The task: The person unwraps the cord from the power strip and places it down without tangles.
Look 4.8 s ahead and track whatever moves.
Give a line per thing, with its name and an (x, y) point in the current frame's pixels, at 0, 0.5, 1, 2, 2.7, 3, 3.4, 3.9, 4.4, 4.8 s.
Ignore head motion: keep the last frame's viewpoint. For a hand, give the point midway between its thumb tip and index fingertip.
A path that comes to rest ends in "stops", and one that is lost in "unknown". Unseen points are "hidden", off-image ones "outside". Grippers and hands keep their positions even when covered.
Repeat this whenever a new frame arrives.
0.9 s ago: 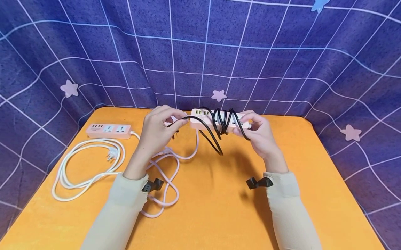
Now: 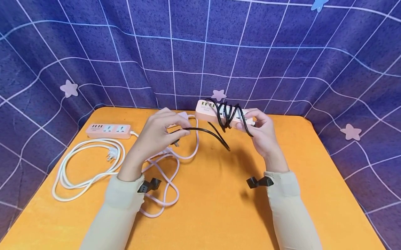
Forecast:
left hand: (185, 130) (186, 136) (189, 149) (202, 183) (196, 195) (202, 199) (205, 201) (205, 175) (190, 129) (195, 121)

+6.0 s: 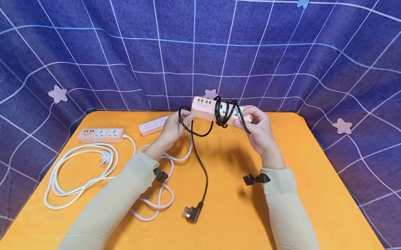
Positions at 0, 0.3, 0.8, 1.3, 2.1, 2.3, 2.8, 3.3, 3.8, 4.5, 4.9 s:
left hand: (188, 116) (187, 111) (186, 105) (187, 102) (191, 109) (192, 116) (195, 140) (195, 158) (193, 176) (178, 192) (179, 188)

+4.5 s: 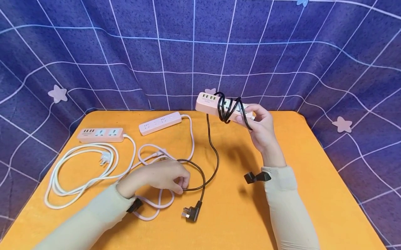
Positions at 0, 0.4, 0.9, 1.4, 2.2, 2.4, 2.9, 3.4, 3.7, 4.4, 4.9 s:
left hand: (178, 191) (179, 187) (184, 148) (191, 130) (194, 129) (194, 125) (190, 115) (189, 106) (188, 102) (187, 94) (191, 95)

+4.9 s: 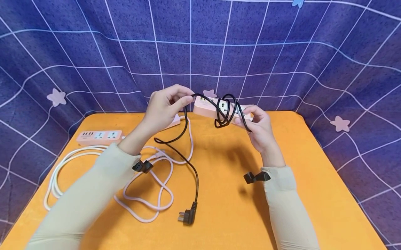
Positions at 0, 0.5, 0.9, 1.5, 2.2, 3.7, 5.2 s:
left hand: (189, 97) (191, 105) (194, 117) (197, 148) (196, 172) (210, 148) (221, 142)

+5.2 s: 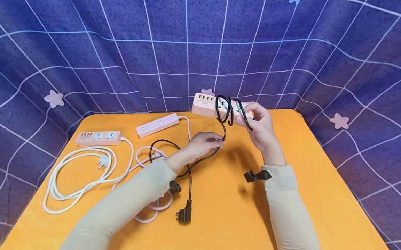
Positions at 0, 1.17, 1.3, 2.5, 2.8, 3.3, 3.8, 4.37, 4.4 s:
pink power strip with black cord: (222, 109) (222, 114) (222, 114) (230, 108) stops
left hand: (219, 141) (193, 113) (193, 108) (198, 96) (200, 105) (200, 130) (213, 159) (222, 185) (222, 185)
right hand: (237, 115) (237, 117) (238, 117) (245, 113) stops

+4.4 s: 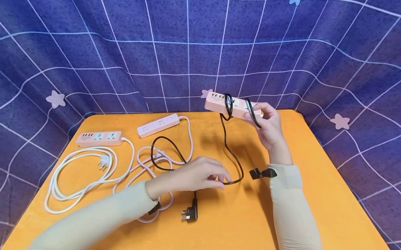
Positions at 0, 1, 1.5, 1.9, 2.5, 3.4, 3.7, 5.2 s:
left hand: (223, 185) (212, 200) (212, 193) (213, 155) (210, 126) (212, 126) (210, 127) (198, 105)

